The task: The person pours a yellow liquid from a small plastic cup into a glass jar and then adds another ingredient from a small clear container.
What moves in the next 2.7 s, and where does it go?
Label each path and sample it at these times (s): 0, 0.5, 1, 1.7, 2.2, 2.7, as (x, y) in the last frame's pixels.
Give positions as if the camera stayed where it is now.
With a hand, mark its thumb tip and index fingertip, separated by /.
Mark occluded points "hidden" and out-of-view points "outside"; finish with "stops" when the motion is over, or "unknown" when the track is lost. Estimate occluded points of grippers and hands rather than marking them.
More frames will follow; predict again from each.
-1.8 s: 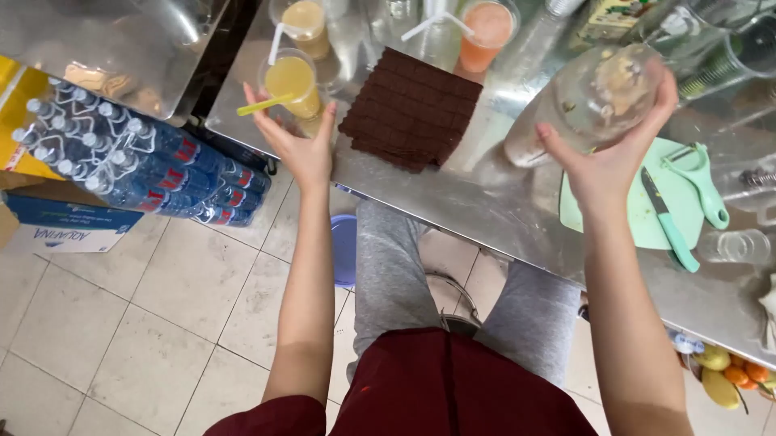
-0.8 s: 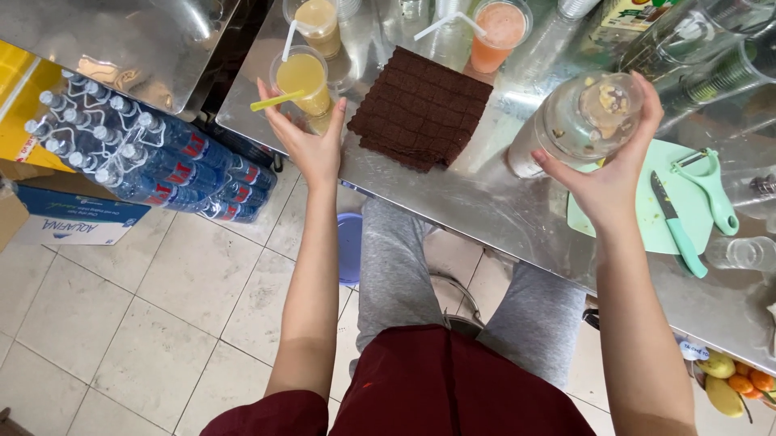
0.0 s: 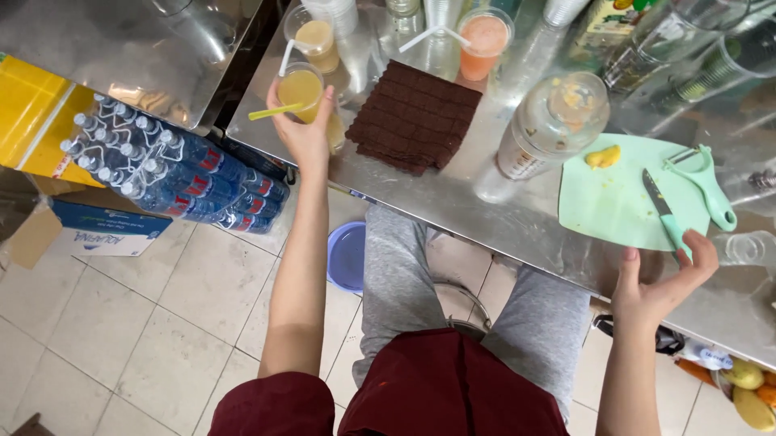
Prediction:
plastic cup of yellow juice: (301, 94) (312, 110) (392, 126) (503, 106) (515, 98) (537, 110)
yellow straw: (276, 110) (288, 136) (338, 162) (429, 122) (417, 77) (463, 68)
clear cocktail shaker jar: (549, 127) (549, 127) (549, 127) (573, 169) (599, 183) (599, 183)
left hand: (330, 90)/(277, 79) (339, 108)/(294, 93) (425, 143)/(380, 98) (529, 142)/(505, 67) (539, 135)/(520, 61) (568, 146)/(553, 68)
right hand: (632, 249)/(689, 234) (636, 249)/(681, 239) (548, 197)/(649, 125) (532, 203)/(632, 118) (576, 222)/(653, 162) (563, 90)/(627, 66)

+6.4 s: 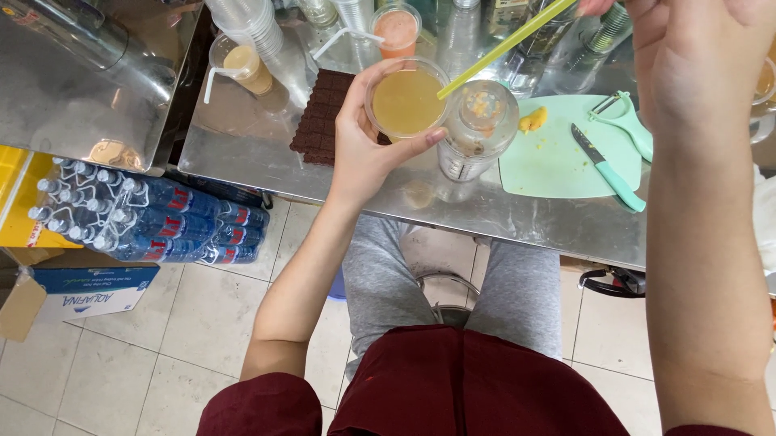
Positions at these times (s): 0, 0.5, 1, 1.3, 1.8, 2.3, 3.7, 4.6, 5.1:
plastic cup of yellow juice: (406, 103) (411, 104) (411, 104) (409, 103) (408, 101) (413, 97) (357, 124) (364, 114) (410, 90)
yellow straw: hidden (519, 47) (521, 48) (637, 67) (566, 158) (555, 160) hidden hidden hidden
left hand: (441, 131)/(404, 67) (446, 133)/(409, 68) (446, 134)/(409, 69) (441, 133)/(404, 68) (438, 128)/(404, 70) (443, 126)/(408, 65) (387, 145)/(344, 95) (397, 139)/(355, 82) (443, 123)/(401, 54)

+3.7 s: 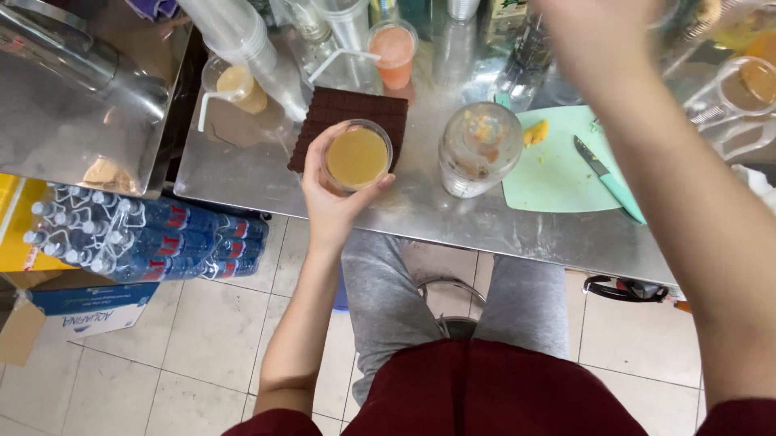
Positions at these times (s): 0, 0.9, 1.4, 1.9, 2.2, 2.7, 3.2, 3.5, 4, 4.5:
plastic cup of yellow juice: (358, 156) (365, 150) (413, 128) (445, 122) (448, 121) (448, 119) (448, 117) (450, 117) (452, 114) (443, 123)
small clear shaker cap: (689, 193) (689, 193) (689, 193) (689, 193) (689, 193) (689, 193) (689, 193) (689, 193) (692, 191) (611, 114)
left hand: (389, 177)/(343, 127) (400, 174)/(355, 117) (449, 160)/(403, 92) (477, 152)/(437, 85) (480, 151)/(442, 85) (480, 149)/(442, 86) (480, 148)/(443, 85) (484, 147)/(446, 83) (486, 145)/(448, 83) (479, 154)/(436, 85)

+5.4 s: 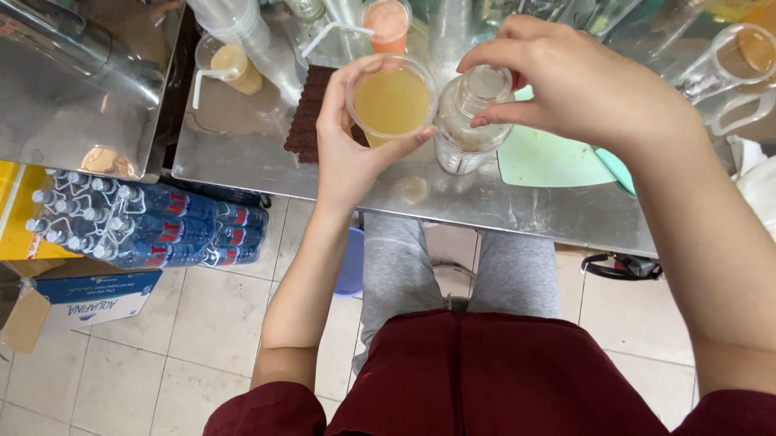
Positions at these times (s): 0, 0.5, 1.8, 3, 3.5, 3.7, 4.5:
plastic cup of yellow juice: (390, 102) (426, 90) (427, 87) (409, 100) (435, 92) (434, 90) (437, 85)
small clear shaker cap: (485, 87) (560, 40) (520, 64) (491, 82) (542, 50) (545, 50) (547, 46)
left hand: (433, 127)/(384, 61) (463, 120)/(418, 51) (465, 116)/(419, 47) (450, 126)/(404, 60) (475, 121)/(429, 54) (476, 122)/(430, 52) (476, 118)/(432, 44)
right hand: (479, 126)/(466, 77) (536, 74)/(563, 13) (507, 88)/(510, 24) (482, 98)/(475, 62) (529, 62)/(536, 21) (531, 62)/(538, 20) (530, 60)/(542, 18)

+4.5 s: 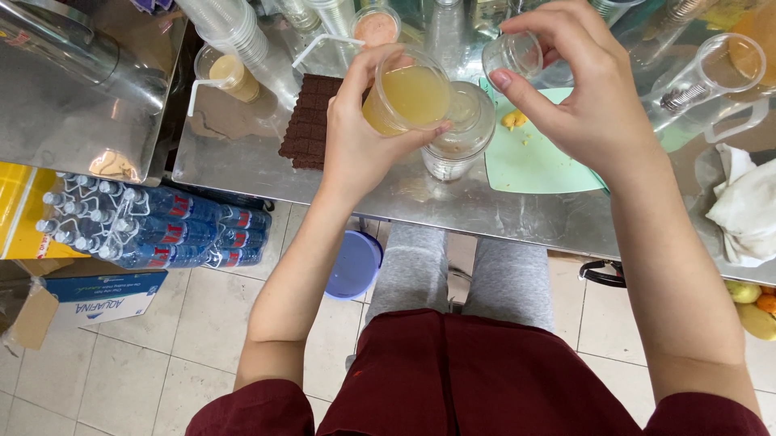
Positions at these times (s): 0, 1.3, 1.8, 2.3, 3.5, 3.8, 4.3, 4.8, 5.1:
plastic cup of yellow juice: (409, 94) (407, 93) (382, 103) (353, 146) (402, 105) (416, 101) (415, 98) (409, 99) (384, 109)
small clear shaker cap: (513, 57) (509, 54) (467, 91) (458, 98) (515, 78) (529, 80) (532, 80) (514, 81) (467, 99)
left hand: (448, 126)/(402, 56) (446, 125)/(401, 57) (418, 127)/(371, 72) (388, 160)/(341, 115) (442, 135)/(390, 70) (455, 130)/(410, 65) (452, 128)/(408, 61) (449, 128)/(401, 61) (423, 131)/(373, 71)
right hand: (497, 70)/(506, 31) (496, 71)/(506, 22) (458, 115)/(446, 68) (451, 126)/(431, 93) (509, 90)/(506, 51) (523, 92)/(521, 53) (524, 91)/(524, 51) (507, 96)/(506, 51) (463, 116)/(448, 82)

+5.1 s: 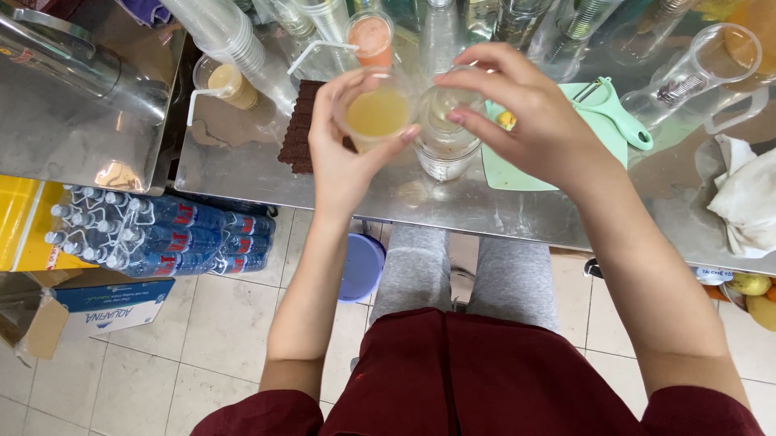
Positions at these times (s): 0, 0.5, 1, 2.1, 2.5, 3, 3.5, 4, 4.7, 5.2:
plastic cup of yellow juice: (376, 111) (365, 170) (363, 159) (405, 110) (406, 102) (403, 97) (399, 97) (399, 97) (366, 117) (364, 135)
small clear shaker cap: (457, 99) (448, 101) (447, 101) (517, 70) (519, 70) (518, 72) (516, 77) (512, 78) (449, 99) (450, 100)
left hand: (415, 132)/(363, 75) (399, 186)/(353, 141) (398, 178)/(351, 128) (449, 136)/(397, 72) (446, 129)/(397, 65) (444, 124)/(396, 61) (440, 123)/(391, 59) (440, 121)/(389, 54) (407, 130)/(352, 81) (400, 149)/(349, 102)
right hand: (454, 116)/(437, 83) (443, 122)/(422, 94) (442, 121)/(417, 92) (515, 69)/(505, 40) (516, 72)/(508, 40) (512, 70)/(507, 41) (508, 74)/(502, 45) (504, 74)/(499, 44) (434, 124)/(432, 87) (434, 121)/(429, 83)

